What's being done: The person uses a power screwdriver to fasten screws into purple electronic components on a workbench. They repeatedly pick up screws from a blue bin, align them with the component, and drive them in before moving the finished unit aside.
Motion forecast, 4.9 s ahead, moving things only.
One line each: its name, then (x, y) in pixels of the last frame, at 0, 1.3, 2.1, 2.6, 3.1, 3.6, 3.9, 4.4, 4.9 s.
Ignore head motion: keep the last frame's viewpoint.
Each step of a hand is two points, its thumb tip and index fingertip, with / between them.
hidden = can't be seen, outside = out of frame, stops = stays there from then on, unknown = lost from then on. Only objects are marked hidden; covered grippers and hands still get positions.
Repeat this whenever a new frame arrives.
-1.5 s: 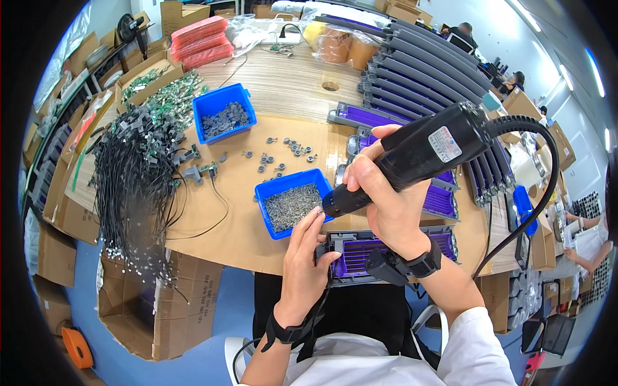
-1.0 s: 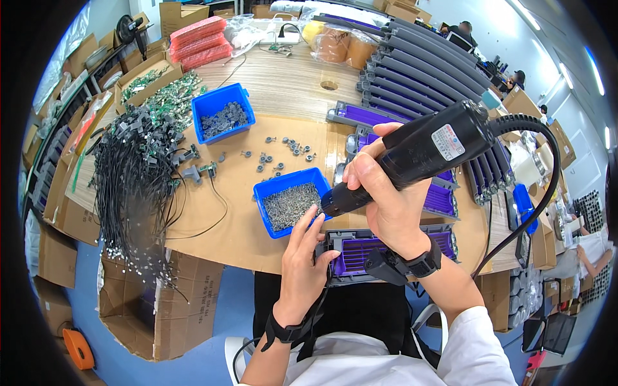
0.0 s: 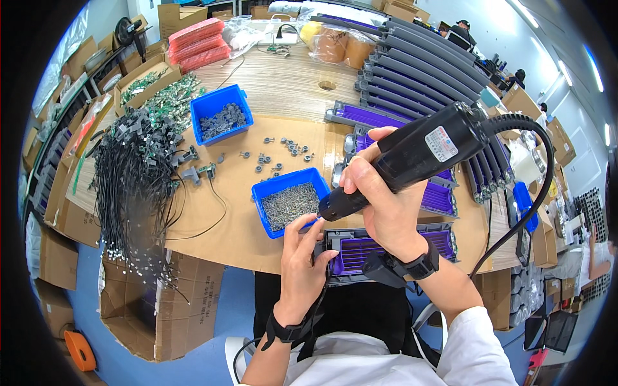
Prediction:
black corded power screwdriver: (412, 155) (419, 157) (416, 159) (425, 163) (404, 192) (396, 194) (383, 189) (366, 192) (438, 231)
left hand: (332, 254)/(324, 220) (332, 253)/(326, 220) (335, 254)/(328, 227) (335, 253)/(329, 233) (334, 251)/(328, 231) (332, 250)/(328, 229) (332, 251)/(327, 230) (332, 253)/(328, 232) (340, 257)/(327, 236)
right hand: (350, 165)/(366, 130) (358, 166)/(373, 133) (353, 172)/(368, 136) (357, 178)/(374, 136) (329, 216)/(345, 176) (324, 218)/(339, 179) (317, 220)/(331, 188) (312, 226)/(323, 187) (431, 245)/(438, 214)

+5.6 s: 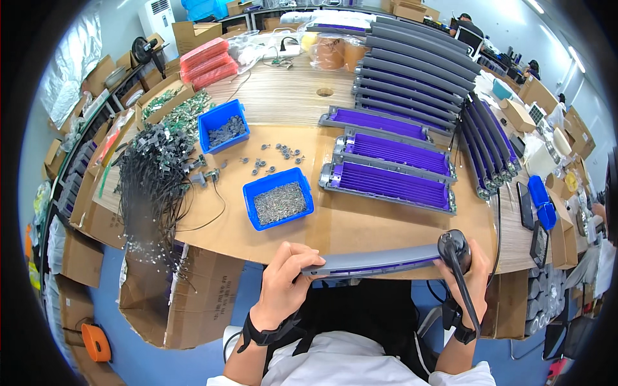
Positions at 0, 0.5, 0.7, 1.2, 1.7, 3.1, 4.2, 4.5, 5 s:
black corded power screwdriver: (455, 253) (454, 265) (444, 264) (438, 268) (445, 261) (534, 260) (523, 198) (420, 148) (400, 150)
purple and gray grille unit: (377, 262) (373, 265) (361, 265) (366, 273) (367, 250) (512, 220) (512, 215) stops
purple and gray grille unit: (388, 186) (388, 186) (388, 186) (388, 186) (388, 186) (388, 186) (397, 215) (393, 227) (382, 233)
left hand: (322, 271)/(318, 259) (314, 273)/(317, 264) (315, 273)/(307, 261) (318, 253)/(301, 222) (287, 227)/(292, 201) (442, 250)/(432, 215) (395, 252)/(397, 231) (386, 262)/(392, 245) (377, 269)/(385, 254)
right hand: (441, 265)/(453, 242) (439, 271)/(453, 248) (439, 269)/(451, 245) (445, 276)/(453, 246) (439, 273)/(452, 246) (517, 269)/(532, 262) (512, 208)/(526, 198) (430, 165)/(436, 146) (412, 159)/(409, 147)

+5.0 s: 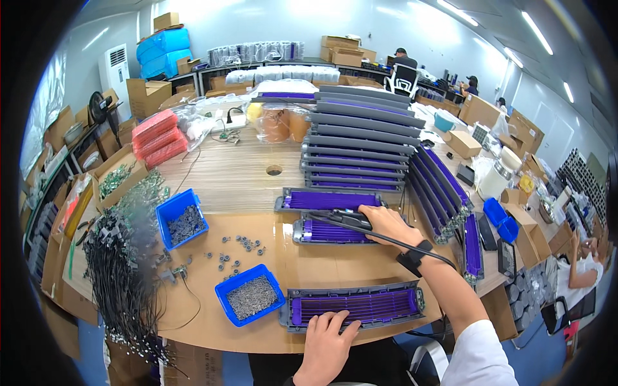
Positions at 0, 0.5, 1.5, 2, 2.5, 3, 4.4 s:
black corded power screwdriver: (355, 220) (372, 251) (373, 241) (384, 260) (356, 264) (372, 279) (353, 291)
purple and gray grille unit: (353, 306) (351, 311) (348, 308) (350, 312) (350, 315) (348, 328) (348, 328)
purple and gray grille unit: (343, 232) (368, 268) (357, 263) (354, 269) (339, 275) (335, 288) (335, 288)
purple and gray grille unit: (330, 201) (341, 234) (332, 227) (337, 230) stops
small circuit board with gray cap and black wire: (174, 273) (174, 273) (174, 273) (174, 273) (174, 273) (174, 273) (294, 337)
left hand: (356, 335)/(360, 322) (360, 339)/(362, 324) (356, 344)/(360, 325) (361, 347)/(366, 327) (362, 346)/(370, 326) (298, 334)/(298, 321) (290, 348)/(297, 355)
right hand: (368, 226)/(364, 215) (383, 262)/(380, 243) (380, 255)/(377, 232) (393, 271)/(385, 250) (368, 275)/(361, 254) (382, 288)/(372, 266) (361, 307)/(355, 284)

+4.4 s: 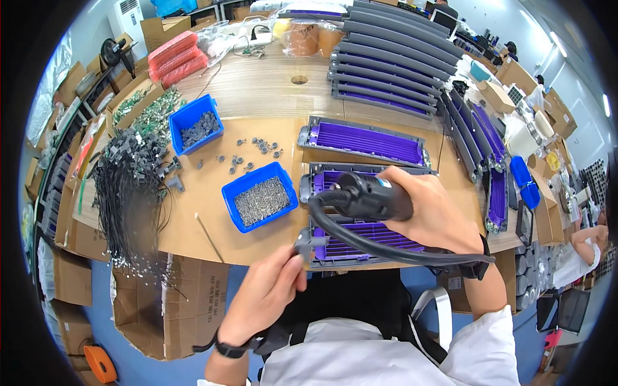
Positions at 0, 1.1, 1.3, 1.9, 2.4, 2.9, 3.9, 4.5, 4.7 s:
black corded power screwdriver: (377, 199) (314, 215) (314, 214) (320, 208) (395, 133) (333, 202) (319, 212) (306, 209) (302, 210)
left hand: (297, 259)/(303, 270) (309, 249)/(308, 240) (316, 238)/(311, 228) (322, 241)/(318, 218) (317, 239)/(318, 221) (321, 242)/(319, 222) (320, 248)/(317, 227) (307, 242)/(303, 222) (305, 244)/(303, 224)
right hand: (383, 220)/(380, 189) (339, 216)/(326, 195) (341, 218)/(327, 199) (345, 216)/(339, 195) (361, 172)/(371, 143) (345, 216)/(338, 188) (335, 228)/(334, 203) (322, 222)/(321, 201) (320, 229)/(316, 204)

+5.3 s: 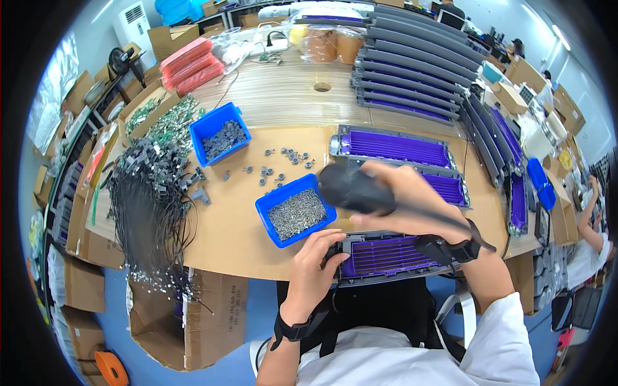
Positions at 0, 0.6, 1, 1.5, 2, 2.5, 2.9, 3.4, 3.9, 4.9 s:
black corded power screwdriver: (355, 189) (369, 157) (369, 156) (383, 152) (399, 147) (403, 148) (406, 150) (401, 157) (409, 155) (418, 155)
left hand: (345, 255)/(344, 235) (349, 255)/(345, 235) (349, 256)/(345, 236) (346, 254)/(339, 231) (347, 254)/(332, 217) (345, 254)/(332, 216) (347, 255)/(332, 217) (347, 255)/(336, 221) stops
right hand: (355, 220)/(355, 182) (312, 189)/(319, 150) (312, 186)/(321, 151) (327, 175)/(336, 137) (340, 166)/(351, 130) (343, 164)/(354, 128) (343, 172)/(355, 133) (337, 182)/(349, 142) (343, 182)/(354, 143) (351, 180)/(362, 139)

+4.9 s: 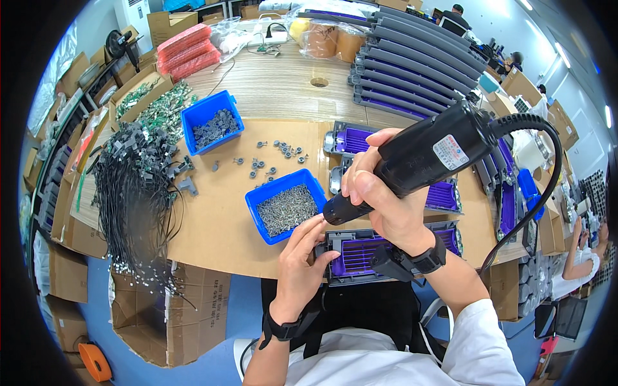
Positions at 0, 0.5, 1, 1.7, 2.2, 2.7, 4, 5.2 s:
black corded power screwdriver: (421, 157) (417, 158) (407, 163) (419, 162) (448, 162) (426, 151) (443, 192) (445, 164)
left hand: (337, 255)/(327, 220) (338, 255)/(328, 222) (337, 255)/(329, 226) (337, 254)/(331, 229) (335, 254)/(335, 232) (335, 255)/(337, 225) (337, 250)/(336, 230) (340, 250)/(339, 230)
right hand: (350, 179)/(364, 137) (346, 181)/(360, 139) (335, 191)/(347, 149) (344, 188)/(358, 145) (383, 181)/(392, 137) (378, 166)/(384, 126) (366, 219)/(380, 178) (389, 197)/(395, 155)

